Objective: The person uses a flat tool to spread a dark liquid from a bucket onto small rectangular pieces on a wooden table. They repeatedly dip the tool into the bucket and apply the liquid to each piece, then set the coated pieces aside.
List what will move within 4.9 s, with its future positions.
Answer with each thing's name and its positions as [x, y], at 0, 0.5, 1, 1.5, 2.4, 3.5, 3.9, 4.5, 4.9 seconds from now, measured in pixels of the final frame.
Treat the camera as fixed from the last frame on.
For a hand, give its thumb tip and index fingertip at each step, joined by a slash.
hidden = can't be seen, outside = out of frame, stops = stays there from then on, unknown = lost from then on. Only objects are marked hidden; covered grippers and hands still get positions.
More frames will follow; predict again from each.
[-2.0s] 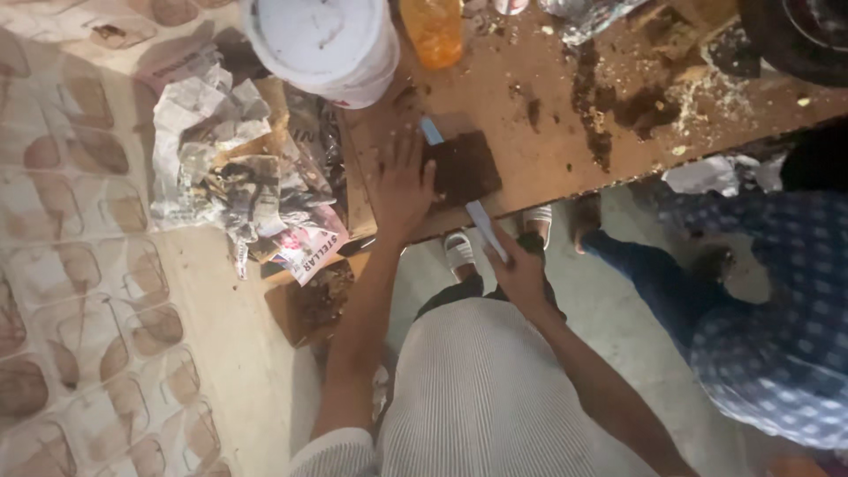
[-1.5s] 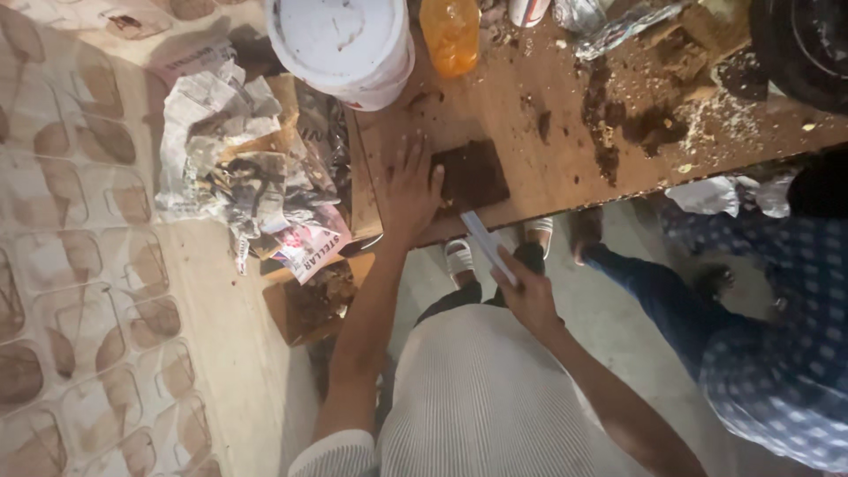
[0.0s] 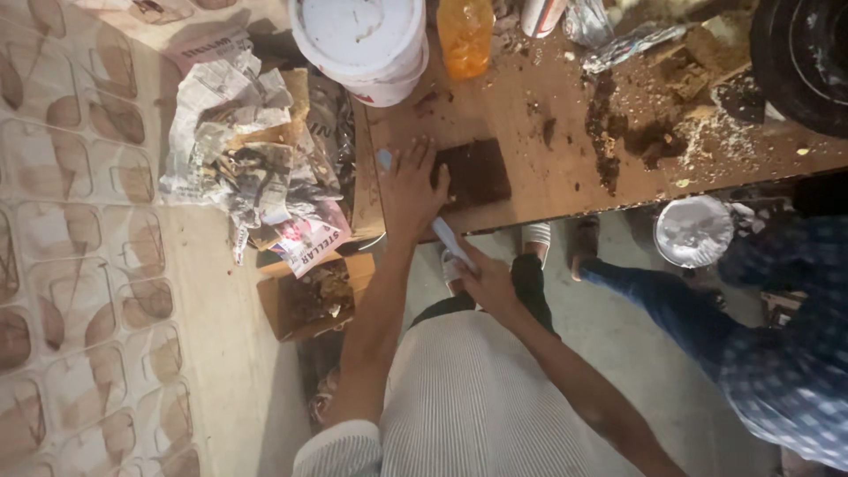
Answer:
long flat knife: [443, 232] [441, 236] [453, 246] [453, 247] [511, 245] [473, 128] [498, 137] [518, 188] [518, 191]
dark rectangular cake slice: [456, 178] [456, 178] [456, 178] [456, 178] [461, 182] [375, 53] [358, 20] [368, 22] [368, 22]
left hand: [442, 168]/[430, 142] [442, 169]/[431, 143] [443, 170]/[432, 147] [441, 167]/[431, 144] [447, 176]/[454, 154] [350, 53]/[366, 2] outside [501, 170]/[490, 127] [502, 168]/[493, 126]
right hand: [460, 270]/[464, 242] [463, 274]/[465, 246] [473, 281]/[475, 253] [480, 286]/[480, 257] [530, 307]/[541, 281] [492, 184]/[500, 151] [540, 207]/[543, 174] [527, 245]/[539, 224] [525, 249]/[540, 226]

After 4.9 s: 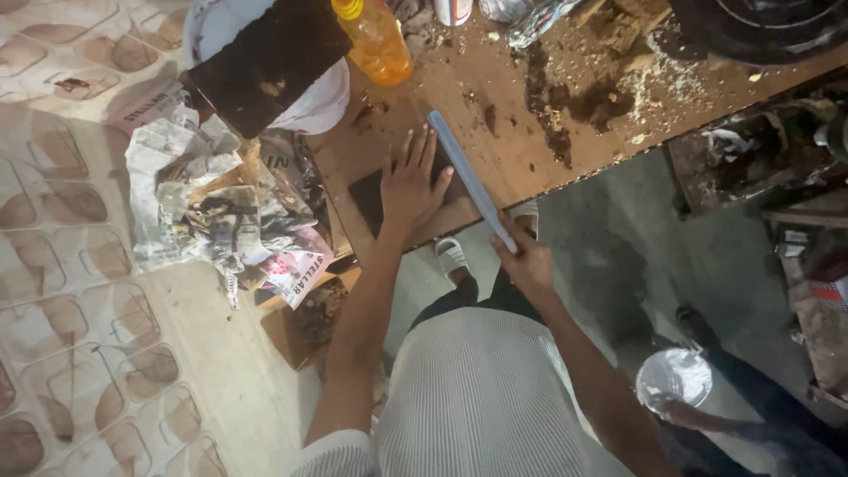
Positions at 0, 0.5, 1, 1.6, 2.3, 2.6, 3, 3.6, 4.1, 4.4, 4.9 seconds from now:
long flat knife: [474, 186] [467, 178] [467, 184] [478, 215] [462, 211] [457, 211] [455, 217] [466, 225] [462, 232] [455, 234] [448, 240]
left hand: [449, 168]/[430, 129] [445, 170]/[429, 133] [444, 168]/[427, 132] [443, 166]/[427, 131] [441, 165]/[427, 132] [441, 165]/[428, 132] [438, 164]/[425, 130] [408, 179]/[389, 146] stops
right hand: [494, 241]/[503, 215] [490, 238]/[499, 217] [492, 240]/[500, 219] [494, 261]/[501, 234] [473, 243]/[478, 220] [469, 246]/[474, 221] [473, 257]/[475, 229] [481, 256]/[486, 234] [478, 265]/[481, 240] [475, 271]/[477, 244] [467, 274]/[468, 246]

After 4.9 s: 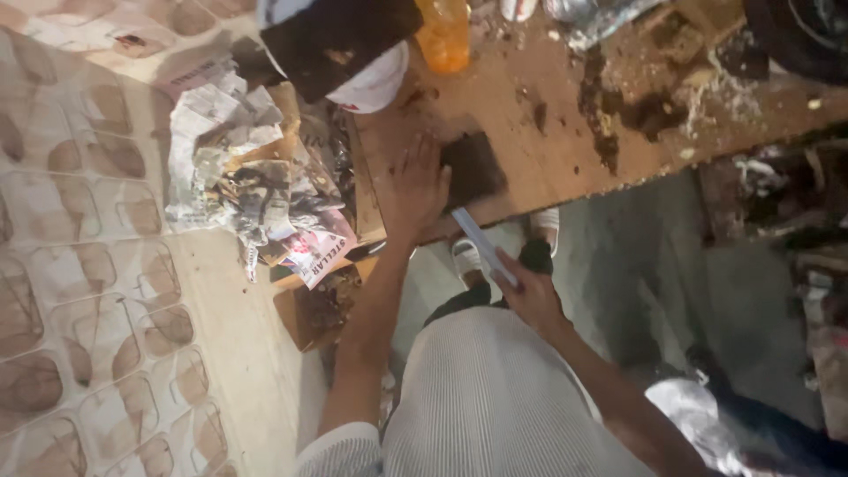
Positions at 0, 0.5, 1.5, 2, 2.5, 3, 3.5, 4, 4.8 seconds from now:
long flat knife: [477, 237] [450, 223] [441, 238] [451, 255] [520, 236] [517, 236] [516, 203] [475, 113] [587, 117]
dark rectangular cake slice: [450, 174] [450, 174] [450, 174] [450, 174] [453, 180] [454, 184] [445, 138] [338, 49] [348, 49]
left hand: [446, 171]/[433, 138] [404, 181]/[376, 169] [404, 188]/[379, 172] [397, 193]/[375, 175] [425, 203]/[393, 200] [429, 198]/[404, 178] [407, 167]/[393, 132] [304, 77]/[294, 48] outside
right hand: [491, 272]/[496, 245] [456, 243]/[460, 223] [455, 262]/[456, 237] [473, 282]/[471, 258] [548, 302]/[557, 275] [530, 282]/[541, 256] [534, 266]/[546, 231] [522, 175]/[525, 136] [606, 207]/[598, 198]

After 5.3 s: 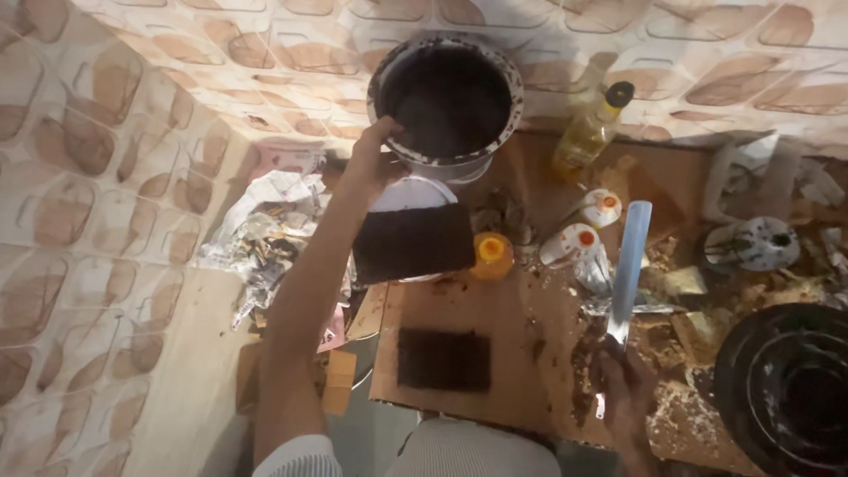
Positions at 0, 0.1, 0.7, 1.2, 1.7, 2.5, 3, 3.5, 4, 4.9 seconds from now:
long flat knife: [625, 291] [622, 285] [572, 265] [455, 340] [470, 386] [500, 406] [506, 403] [516, 397] [523, 394] [495, 404]
metal pot of dark liquid: [445, 106] [450, 104] outside outside outside outside [404, 461] [424, 449] [439, 442] [449, 438]
left hand: [393, 124]/[400, 131] [391, 126]/[396, 131] [228, 209]/[267, 187] [171, 399]/[194, 392] [231, 427]/[237, 420] [310, 420]/[316, 425] [323, 431]/[320, 411] [344, 438]/[349, 438] [359, 449]/[361, 464] [369, 446]/[372, 441]
right hand: [604, 355]/[598, 342] [601, 346]/[597, 332] [547, 339]/[541, 336] [418, 423]/[426, 423] [459, 460]/[470, 445] [520, 470]/[522, 450] [531, 459]/[532, 438] [546, 449]/[544, 429] [555, 438]/[554, 417] [550, 423]/[535, 406]

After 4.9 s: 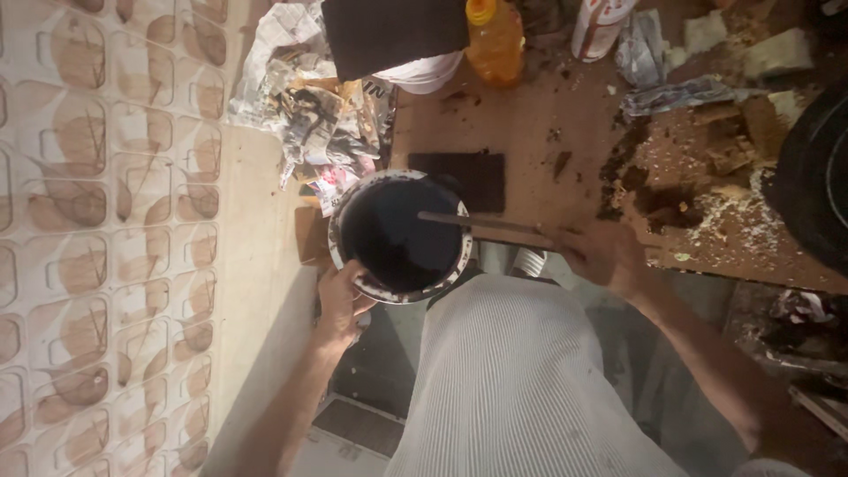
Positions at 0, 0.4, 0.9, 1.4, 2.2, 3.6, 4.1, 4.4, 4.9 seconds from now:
long flat knife: [497, 228] [496, 227] [496, 224] [501, 212] [525, 198] [456, 232] [440, 239] [428, 231] [430, 228]
metal pot of dark liquid: [400, 236] [396, 236] [396, 236] [398, 238] [404, 257] outside hidden hidden hidden
left hand: [361, 264]/[368, 261] [358, 265]/[367, 262] [357, 265]/[365, 258] [355, 270]/[363, 260] [358, 296]/[363, 283] outside unknown
right hand: [556, 244]/[542, 229] [553, 241]/[541, 229] [565, 238]/[541, 222] [570, 219]/[548, 211] [571, 216]/[557, 202] [438, 295]/[452, 287] [422, 293]/[435, 282] [422, 284]/[431, 273] [434, 288]/[435, 272]

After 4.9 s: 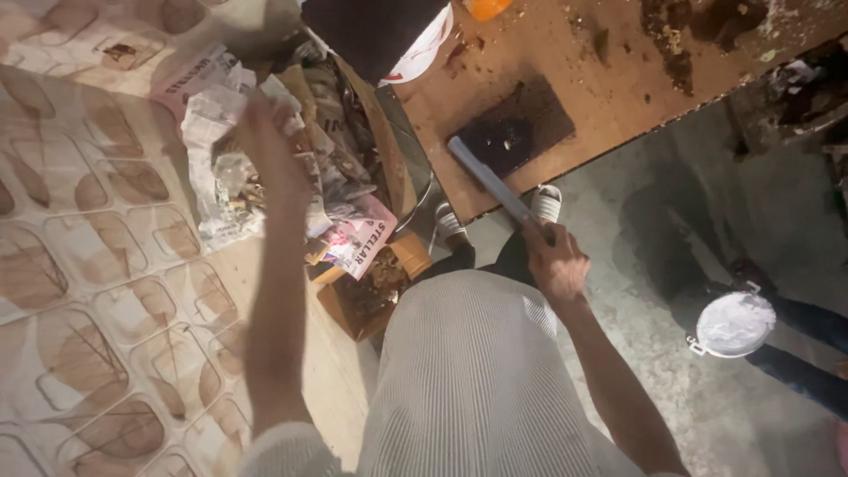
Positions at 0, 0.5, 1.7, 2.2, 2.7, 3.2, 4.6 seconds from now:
long flat knife: [494, 186] [510, 171] [514, 183] [497, 171] [532, 150] [512, 162] outside
left hand: [253, 99]/[265, 98] [399, 214]/[399, 206] [423, 234]/[426, 228] [422, 241]/[427, 238] [413, 246]/[417, 242] [369, 205]/[375, 203] outside
right hand: [533, 238]/[527, 220] [537, 229]/[538, 211] [544, 243]/[542, 223] [527, 233]/[525, 212] [554, 216]/[552, 196] [548, 228]/[550, 210] outside

